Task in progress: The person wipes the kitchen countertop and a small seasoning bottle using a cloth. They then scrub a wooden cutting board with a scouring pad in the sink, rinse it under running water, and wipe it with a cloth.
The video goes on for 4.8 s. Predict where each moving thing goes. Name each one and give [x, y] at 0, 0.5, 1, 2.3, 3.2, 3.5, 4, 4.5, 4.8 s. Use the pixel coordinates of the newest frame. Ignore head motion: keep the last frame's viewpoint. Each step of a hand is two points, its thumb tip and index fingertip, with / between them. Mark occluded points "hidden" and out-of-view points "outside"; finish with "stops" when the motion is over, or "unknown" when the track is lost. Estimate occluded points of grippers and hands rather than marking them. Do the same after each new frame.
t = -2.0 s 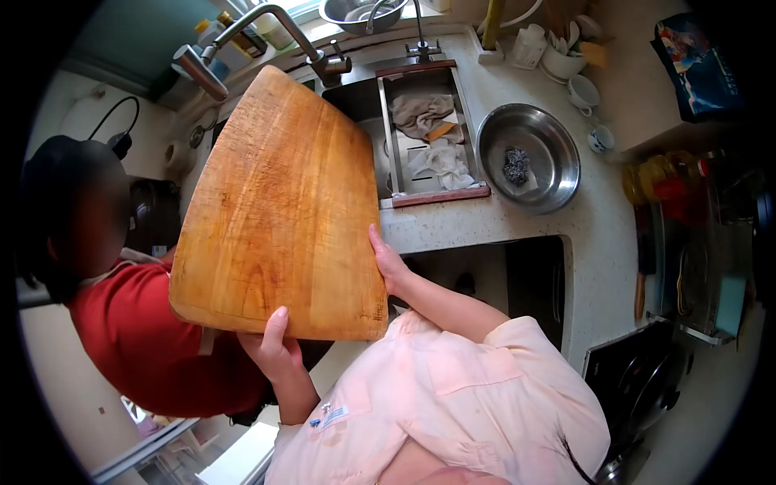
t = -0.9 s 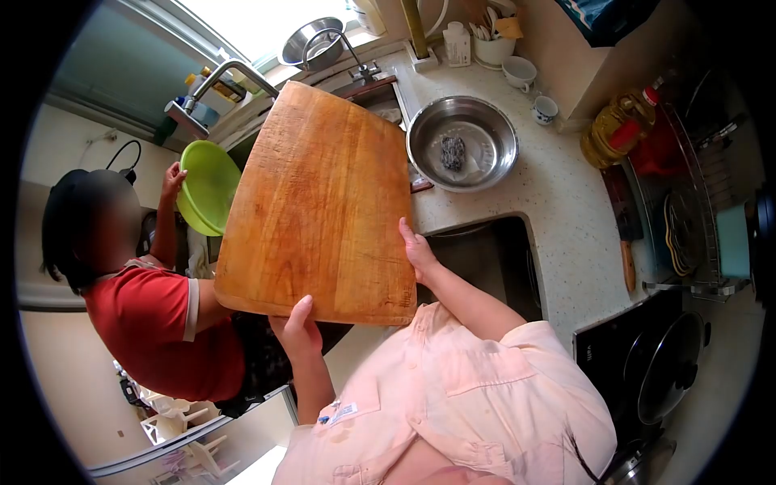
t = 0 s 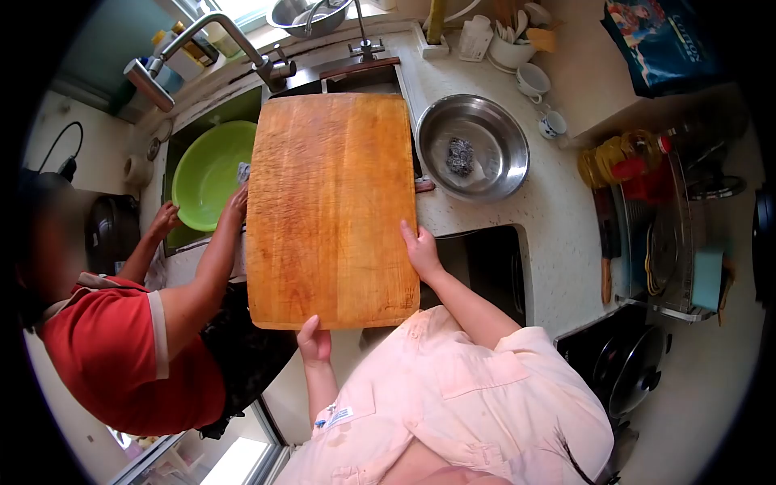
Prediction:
wooden cutting board: [332, 209] [339, 206] [349, 185] [380, 180] stops
stainless steel bowl: [472, 148] [472, 148] [472, 148] [472, 148] [467, 147] [479, 160] [529, 189] [546, 191] [546, 191]
steel wool scouring pad: [460, 156] [460, 156] [460, 156] [460, 156] [489, 158] [497, 158] [546, 189] [565, 202] [565, 202]
white cloth: [473, 172] [473, 172] [473, 172] hidden [478, 145] [473, 171] [512, 184] hidden hidden
left hand: [317, 320]/[306, 296] [321, 315]/[316, 294] [336, 285]/[341, 276] [378, 293]/[379, 298] [471, 164]/[457, 160] [472, 177]/[471, 156] [519, 170]/[519, 173] [567, 180]/[574, 188] [581, 185]/[581, 181]
right hand: [404, 223]/[398, 227] [402, 222]/[405, 228] [419, 226]/[440, 232] [477, 180]/[486, 162] [498, 182]/[492, 193] [505, 201]/[500, 214] [548, 237]/[537, 239] [566, 180]/[560, 172] [571, 168]/[543, 155]

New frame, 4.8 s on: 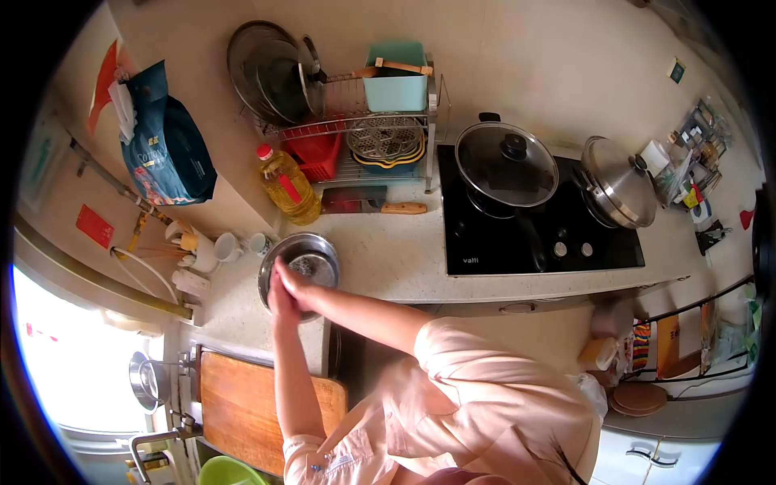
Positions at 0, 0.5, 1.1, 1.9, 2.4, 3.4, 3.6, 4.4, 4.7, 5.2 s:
white cloth: hidden hidden [288, 270] [289, 277] [289, 281] [369, 334] [360, 346] [357, 310] [376, 321] [379, 319]
left hand: [275, 269]/[281, 259] [273, 260]/[278, 263] [277, 253]/[284, 256] [273, 250]/[286, 265] [277, 265]/[287, 263] [339, 324]/[346, 323] [325, 319]/[331, 320] [359, 327]/[379, 306] [411, 340]/[391, 307] [378, 354]/[379, 336]
right hand: [272, 264]/[265, 281] [277, 252]/[267, 268] [293, 279]/[291, 260] [299, 293]/[294, 269] [307, 277]/[303, 262] [390, 331]/[384, 334] [391, 350]/[399, 343] [392, 303]/[366, 317] [396, 308]/[376, 315] [402, 309]/[393, 309]

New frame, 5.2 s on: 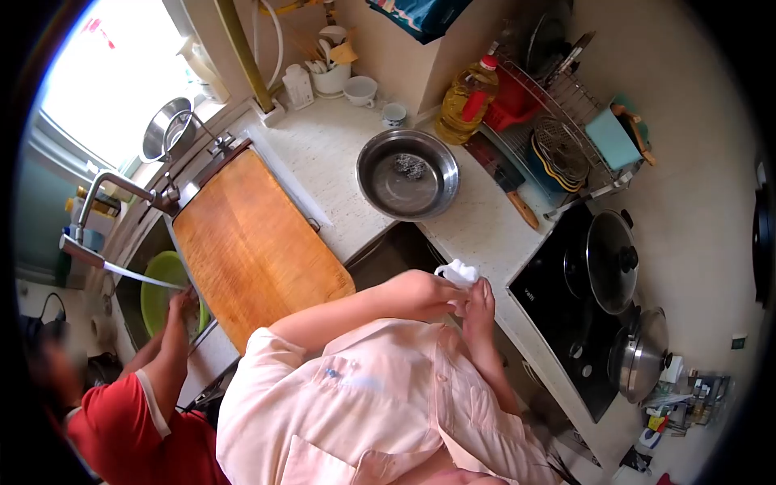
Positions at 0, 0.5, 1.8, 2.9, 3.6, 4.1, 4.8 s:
stainless steel bowl: [407, 175] [408, 175] [508, 450] [599, 449] [605, 427] [607, 418] [609, 420]
steel wool scouring pad: [410, 166] [410, 167] [517, 434] [604, 438] [608, 415] stops
white cloth: [458, 274] [472, 308] outside [608, 476] [617, 460] [615, 472] [633, 441]
left hand: [447, 304]/[462, 291] [381, 198]/[386, 210] [483, 459]/[483, 451] [593, 459]/[592, 456] [602, 437]/[601, 433] [606, 431]/[607, 426] [610, 430]/[608, 428]
right hand: [479, 283]/[468, 275] [483, 307]/[489, 299] outside/[514, 480] [600, 479]/[604, 475] [617, 451]/[622, 449] [618, 462]/[622, 463] [631, 442]/[636, 440]

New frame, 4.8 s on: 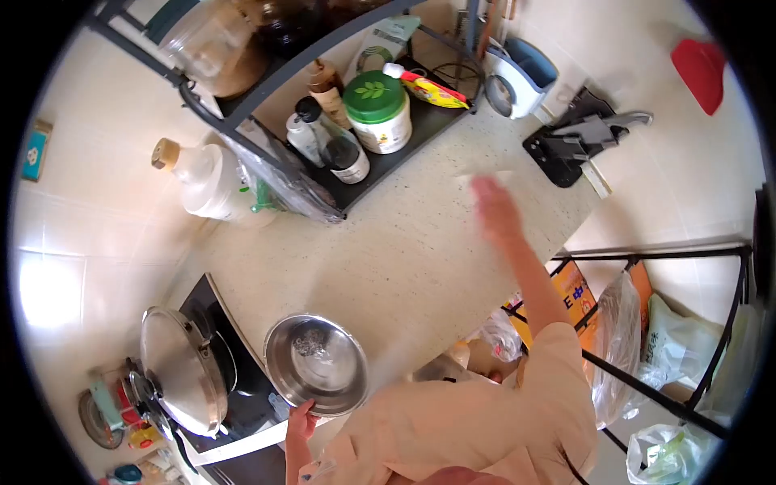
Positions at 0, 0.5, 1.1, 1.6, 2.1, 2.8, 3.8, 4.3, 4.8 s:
steel wool scouring pad: [310, 344] [311, 342] [312, 341] [313, 340] [311, 345] [306, 334] [306, 333] [305, 338] [301, 362]
white cloth: [483, 182] [439, 184] [466, 128] [460, 152] [441, 177] [378, 206] [412, 178] [399, 218] [319, 244]
left hand: [311, 399]/[312, 393] [311, 400]/[308, 390] [312, 399]/[306, 389] [306, 394]/[303, 387] [314, 403]/[308, 391] [312, 391]/[310, 382] [301, 383]/[299, 373] [309, 393]/[309, 384] [313, 419]/[312, 408]
right hand: [479, 192]/[481, 170] [442, 200]/[433, 178] [456, 151]/[461, 132] [439, 170]/[438, 152] [421, 200]/[420, 178] [377, 222]/[370, 201] [409, 190]/[407, 171] [392, 250]/[382, 227] [320, 270]/[312, 244]

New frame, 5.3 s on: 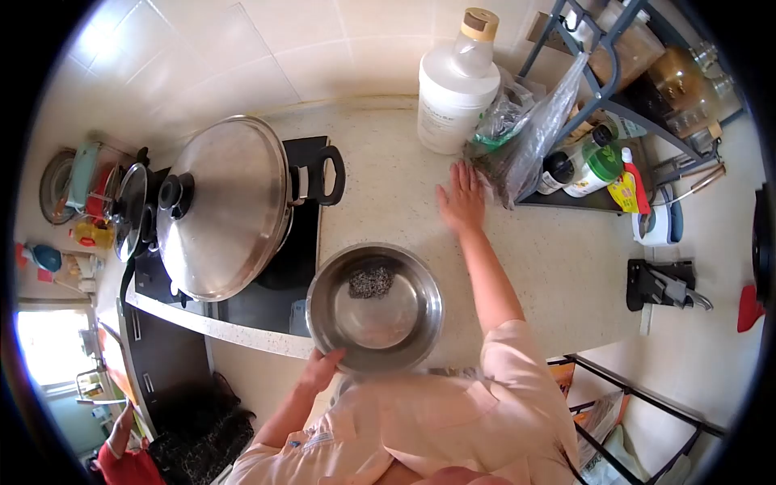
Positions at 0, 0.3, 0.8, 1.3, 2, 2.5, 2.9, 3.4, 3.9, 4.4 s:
stainless steel bowl: [375, 308] [385, 301] [389, 295] stops
steel wool scouring pad: [370, 281] [381, 280] [387, 272] stops
white cloth: [462, 177] [491, 214] [539, 284] [517, 293] [564, 286] [538, 307] [523, 348] [516, 362] [532, 387] [572, 424]
small clear seasoning bottle with tan cap: [474, 44] [474, 44] [474, 44] [472, 48] [508, 134] [518, 265] [525, 272] [516, 256] [539, 305] [544, 324]
left hand: [342, 349]/[344, 339] [349, 340]/[350, 328] [332, 325]/[321, 316] [471, 92]/[443, 62] [514, 140]/[526, 123] [521, 275]/[537, 247] [525, 295]/[543, 276] [498, 259]/[553, 283] [532, 349]/[553, 299] [536, 374]/[548, 309]
right hand: [444, 194]/[456, 170] [470, 272]/[463, 255] [556, 274]/[543, 257] [506, 329]/[517, 306] [568, 297]/[570, 290] [541, 311]/[547, 306] [540, 352]/[543, 354] [530, 351]/[537, 349] [534, 381]/[545, 377] [569, 402]/[589, 408]

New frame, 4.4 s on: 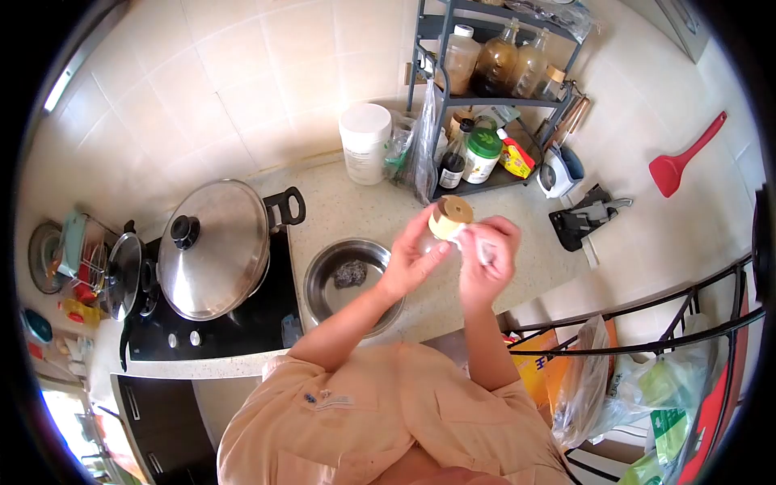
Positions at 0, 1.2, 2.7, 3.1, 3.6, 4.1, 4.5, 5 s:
white cloth: [478, 249] [476, 253] [452, 258] [465, 251] [468, 251] [472, 238] [446, 242] [431, 262]
small clear seasoning bottle with tan cap: [445, 227] [421, 230] [428, 232] [428, 233] [436, 232] [435, 236] [424, 219] [429, 220]
left hand: [443, 241]/[431, 204] [397, 211]/[437, 222] [440, 228]/[441, 211] [427, 219]/[445, 210] [444, 226]/[444, 213] [446, 228]/[437, 210] [437, 211]/[433, 203] [423, 199]/[440, 210]
right hand: [463, 234]/[476, 229] [469, 247]/[475, 239] [457, 257]/[464, 230] [477, 239]/[468, 227] [455, 243]/[461, 233] [460, 229]/[453, 229] [440, 232]/[448, 229] [434, 267]/[450, 240]

